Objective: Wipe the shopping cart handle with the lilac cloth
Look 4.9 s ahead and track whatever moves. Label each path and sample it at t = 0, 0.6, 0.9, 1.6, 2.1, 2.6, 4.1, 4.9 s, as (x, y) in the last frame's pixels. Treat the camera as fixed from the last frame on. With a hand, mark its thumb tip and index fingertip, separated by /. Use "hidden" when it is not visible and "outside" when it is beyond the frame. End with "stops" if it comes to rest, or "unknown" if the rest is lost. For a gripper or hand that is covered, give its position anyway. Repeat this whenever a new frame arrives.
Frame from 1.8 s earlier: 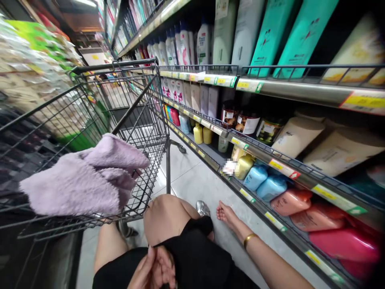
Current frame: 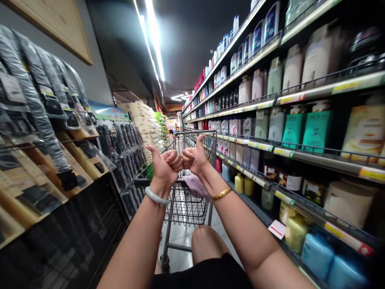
lilac cloth: (196, 185) (196, 185) (188, 176) (201, 175) (211, 177) (203, 172) (216, 175) (208, 193)
black wire shopping cart: (183, 181) (183, 181) (184, 175) (186, 172) (189, 170) (187, 169) (199, 168) (201, 170)
left hand: (143, 145)/(167, 162) (166, 157)/(175, 173) (185, 171)/(184, 181) (183, 170)/(188, 180) (194, 174)/(196, 175) (180, 170)/(179, 176) (204, 172)/(198, 177) (194, 172)/(188, 181)
right hand: (204, 134)/(194, 155) (182, 161)/(191, 172) (187, 178)/(190, 180) (188, 182)/(191, 182) (202, 166)/(204, 167) (190, 180)/(191, 177) (210, 175)/(212, 172) (204, 188)/(208, 180)

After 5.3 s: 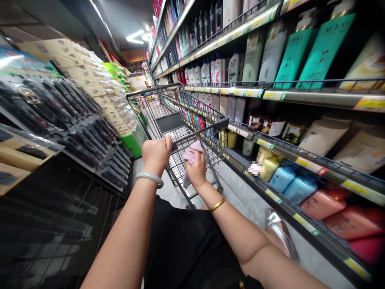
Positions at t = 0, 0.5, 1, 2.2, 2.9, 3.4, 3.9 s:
lilac cloth: (190, 157) (178, 159) (184, 166) (183, 180) (189, 170) (178, 177) (184, 174)
black wire shopping cart: (177, 132) (178, 131) (174, 135) (173, 138) (172, 139) stops
left hand: (169, 137)/(165, 147) (172, 138)/(167, 150) (172, 141)/(169, 153) (171, 144)/(169, 155) (170, 144)/(169, 156) stops
right hand: (186, 158)/(186, 150) (176, 167)/(174, 160) (182, 163)/(181, 158) (182, 177)/(179, 173) (186, 171)/(184, 162) (172, 185)/(166, 180) (181, 182)/(174, 178)

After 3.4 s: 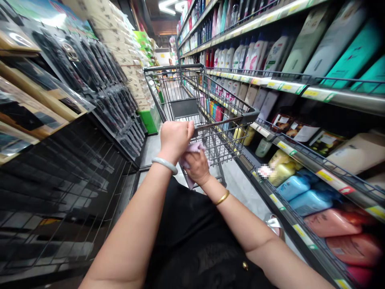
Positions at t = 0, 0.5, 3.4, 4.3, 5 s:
lilac cloth: (191, 156) (198, 155) (214, 137) (204, 135) (198, 147)
black wire shopping cart: (196, 116) (194, 115) (190, 118) (181, 123) (183, 122)
left hand: (194, 121)/(188, 134) (192, 121)/(187, 135) (183, 124)/(181, 136) (181, 129)/(181, 140) (179, 128)/(178, 140)
right hand: (184, 162)/(181, 156) (193, 162)/(188, 156) (188, 124)/(192, 124) (196, 125)/(197, 118) (197, 144)/(194, 141)

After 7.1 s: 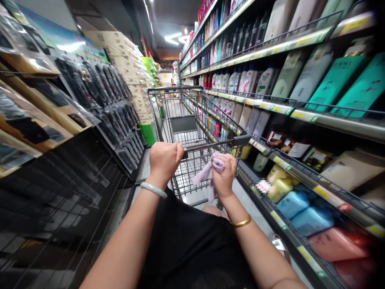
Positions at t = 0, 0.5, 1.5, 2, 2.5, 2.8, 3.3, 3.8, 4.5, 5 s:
lilac cloth: (211, 169) (222, 168) (191, 176) (198, 176) (203, 166) (203, 154) (200, 145) (188, 149) (209, 143) (213, 147)
black wire shopping cart: (192, 136) (199, 135) (202, 134) (199, 135) (198, 135) (197, 135) (196, 135) (194, 135) (193, 140) (194, 141)
left hand: (180, 143)/(176, 158) (186, 140)/(179, 153) (194, 136)/(187, 148) (187, 137)/(181, 150) (180, 138)/(174, 151) (177, 138)/(171, 152) (177, 138)/(172, 151) (177, 138)/(174, 151) (178, 140)/(175, 151) (175, 141)/(172, 151)
right hand: (212, 164)/(213, 158) (222, 166)/(224, 160) (187, 183)/(183, 181) (198, 179)/(193, 173) (207, 166)/(204, 160) (204, 160)/(202, 155) (201, 146)/(197, 142) (185, 135)/(185, 133) (198, 138)/(199, 137) (192, 140)/(195, 140)

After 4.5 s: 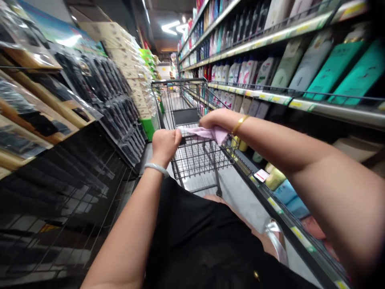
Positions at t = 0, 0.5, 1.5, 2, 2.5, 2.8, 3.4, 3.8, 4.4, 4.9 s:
lilac cloth: (208, 133) (212, 137) (215, 131) (198, 135) (212, 132) (219, 130) (216, 134) (217, 148) (221, 135) (224, 133)
black wire shopping cart: (192, 130) (193, 131) (195, 123) (199, 122) (199, 124) (199, 126) (199, 126) (195, 126) (186, 120) (180, 121)
left hand: (178, 130)/(176, 142) (175, 131)/(173, 142) (197, 122)/(197, 128) (182, 117)/(185, 121) (188, 118)/(187, 127) (192, 119)/(191, 128) (197, 118)/(197, 128) (196, 118)/(196, 127) (209, 120)/(205, 114) (208, 115)/(205, 122)
right hand: (197, 129)/(198, 128) (192, 131)/(194, 131) (204, 118)/(203, 117) (186, 121)/(186, 120) (204, 120)/(203, 119) (214, 117)/(213, 116) (211, 122)/(209, 122) (199, 127)/(197, 126) (212, 119)/(210, 117) (215, 119)/(213, 116)

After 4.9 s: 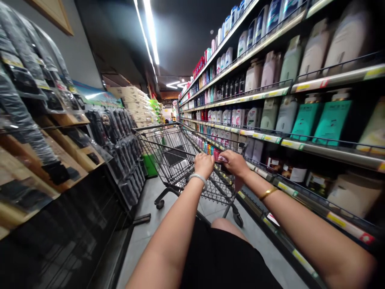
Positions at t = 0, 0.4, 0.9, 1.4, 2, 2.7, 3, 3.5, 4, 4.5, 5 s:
lilac cloth: (232, 173) (241, 166) (244, 160) (230, 159) (242, 164) (224, 171) (232, 172) (230, 176) (236, 174) (243, 180) (252, 181)
black wire shopping cart: (188, 162) (190, 163) (181, 168) (182, 170) (186, 173) (204, 166) (205, 169) (206, 171) (212, 170) (207, 171) (206, 170)
left hand: (214, 156)/(211, 162) (211, 154)/(207, 157) (197, 154)/(193, 159) (205, 156)/(200, 160) (218, 160)/(208, 164) (220, 161)/(207, 165) stops
right hand: (222, 159)/(219, 157) (229, 157)/(228, 156) (231, 154)/(233, 154) (229, 157)/(227, 155) (233, 167)/(233, 163) (229, 172)/(228, 166) (234, 172)/(235, 164) (236, 173)/(237, 165) (235, 173)/(240, 162) (246, 172)/(250, 169) (256, 175)/(263, 173)

